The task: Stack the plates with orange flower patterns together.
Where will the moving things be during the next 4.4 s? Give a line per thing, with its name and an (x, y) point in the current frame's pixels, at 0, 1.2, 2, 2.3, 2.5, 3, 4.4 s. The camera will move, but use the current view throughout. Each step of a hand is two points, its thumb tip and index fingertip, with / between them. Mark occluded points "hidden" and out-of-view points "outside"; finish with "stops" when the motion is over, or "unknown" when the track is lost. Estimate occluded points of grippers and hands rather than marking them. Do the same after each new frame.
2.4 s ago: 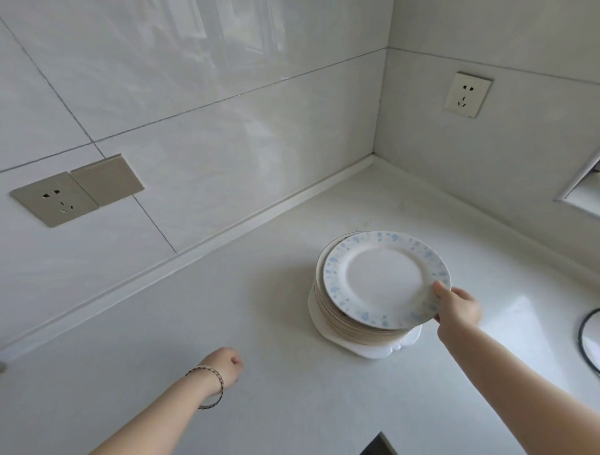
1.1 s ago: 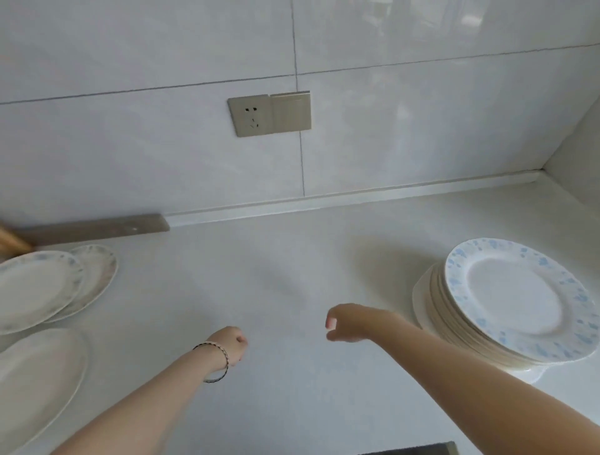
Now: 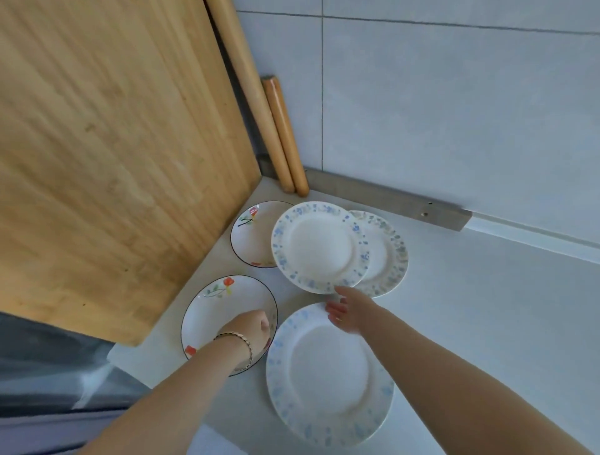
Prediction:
white plate with blue floral rim: (321, 247) (542, 316) hidden hidden hidden outside outside
left hand: (262, 320)/(267, 329) (392, 331)/(393, 343) outside outside outside outside outside
right hand: (330, 290)/(328, 295) (565, 356)/(574, 358) unknown

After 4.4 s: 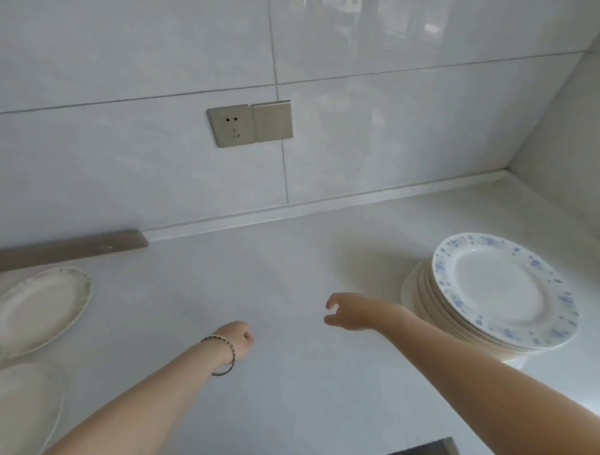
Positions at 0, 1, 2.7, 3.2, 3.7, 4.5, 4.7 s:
white plate with light blue patterned rim: (23, 413) (17, 445) (470, 302) (497, 286) (507, 287) stops
left hand: (245, 334)/(250, 340) outside (401, 284)/(400, 289) (442, 275)/(432, 283) (442, 273)/(435, 283) (405, 312)/(404, 321) (318, 333)/(325, 341)
right hand: (324, 315)/(326, 303) (124, 349)/(143, 342) (520, 430)/(519, 435) (541, 421)/(538, 424) (535, 402)/(532, 401) (470, 380)/(470, 380) (400, 356)/(401, 354)

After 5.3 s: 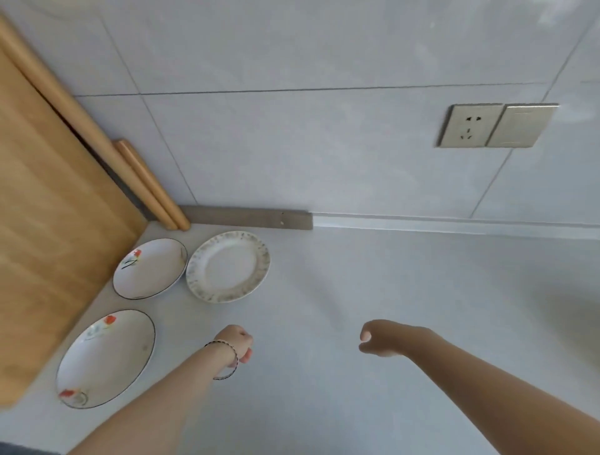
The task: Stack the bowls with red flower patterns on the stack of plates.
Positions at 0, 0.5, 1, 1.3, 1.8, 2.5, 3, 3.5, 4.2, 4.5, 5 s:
white plate with multicolored floral rim: (228, 265) (228, 265) (234, 268) (287, 277) (568, 328) outside outside outside outside stops
left hand: (246, 340)/(250, 344) (210, 303)/(213, 303) (220, 289)/(218, 287) (265, 300)/(264, 295) (534, 359)/(542, 348) outside outside outside outside (483, 374)/(496, 384) (221, 404)/(219, 418)
right hand: (363, 338)/(363, 333) (311, 313)/(318, 310) (355, 342)/(362, 340) (414, 372)/(417, 372) outside outside outside outside outside outside (364, 387)/(365, 380)

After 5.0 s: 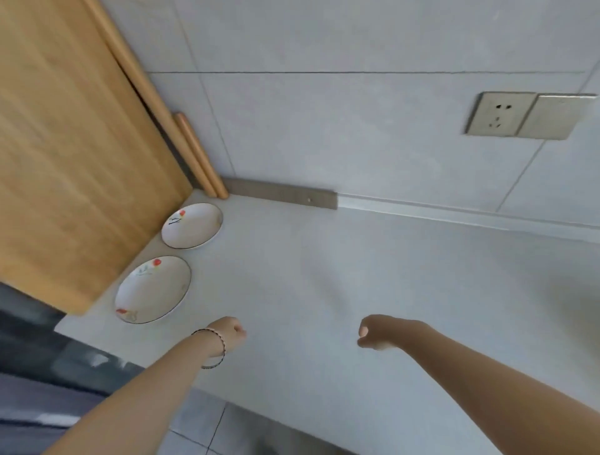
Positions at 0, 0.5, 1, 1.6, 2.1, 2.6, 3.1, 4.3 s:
shallow bowl with red flowers and green stems: (153, 289) (153, 289) (163, 292) (255, 274) (428, 302) outside outside outside
left hand: (240, 331)/(237, 339) (109, 329)/(99, 331) (109, 309)/(101, 313) (171, 296)/(171, 301) (313, 297)/(313, 302) (537, 335)/(548, 337) outside (521, 337)/(535, 341)
right hand: (361, 336)/(365, 334) (207, 309)/(214, 310) (192, 294)/(181, 290) (277, 282)/(267, 280) (470, 332)/(460, 332) outside outside outside

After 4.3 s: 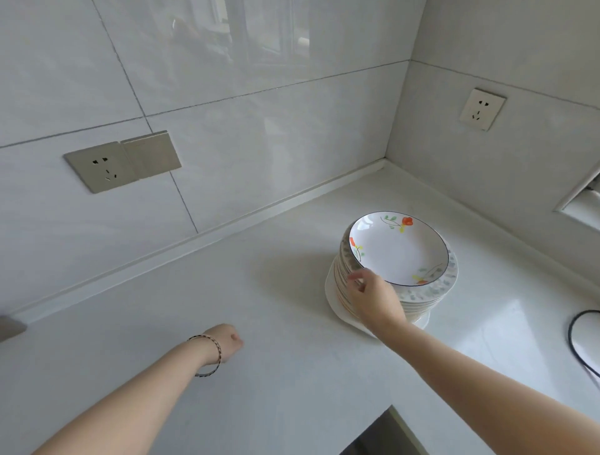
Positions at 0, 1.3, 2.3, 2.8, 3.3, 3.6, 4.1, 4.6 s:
shallow bowl with red flowers and dark stems: outside outside outside (108, 391) (353, 285) (413, 245) (401, 242) (397, 243)
left hand: (231, 344)/(232, 346) outside outside outside (222, 372)/(222, 380) (268, 340)/(272, 347) (278, 313)/(280, 320) (282, 317)/(284, 322)
right hand: (353, 282)/(347, 278) outside outside (183, 387)/(171, 391) (404, 307)/(399, 310) (449, 276)/(445, 273) (439, 278)/(435, 268) (438, 276)/(434, 269)

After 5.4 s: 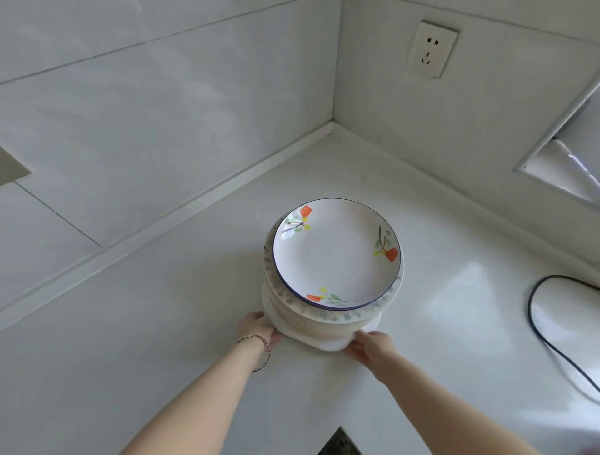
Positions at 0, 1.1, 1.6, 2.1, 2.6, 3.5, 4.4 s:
white plate with multicolored floral rim: (333, 315) (329, 213) (332, 166) (335, 147) stops
shallow bowl with red flowers and green stems: (336, 309) (337, 224) (334, 177) (337, 149) (339, 148) (338, 140) (339, 136)
shallow bowl with red flowers and dark stems: (337, 252) (338, 179) (335, 138) (338, 117) (341, 115) (341, 106) (344, 108)
stack of plates on a white scalloped platter: (323, 329) (323, 245) (327, 197) (331, 173) (333, 172) (334, 164) (334, 164)
left hand: (275, 331)/(268, 315) (291, 254)/(281, 241) (287, 204)/(283, 195) (292, 180)/(294, 171) (313, 189)/(313, 189) (312, 117)/(311, 121) (306, 129)/(304, 142)
right hand: (353, 335)/(351, 340) (352, 253)/(354, 252) (341, 213)/(344, 211) (338, 193)/(341, 192) (356, 191)/(356, 191) (378, 114)/(372, 122) (379, 142)/(374, 148)

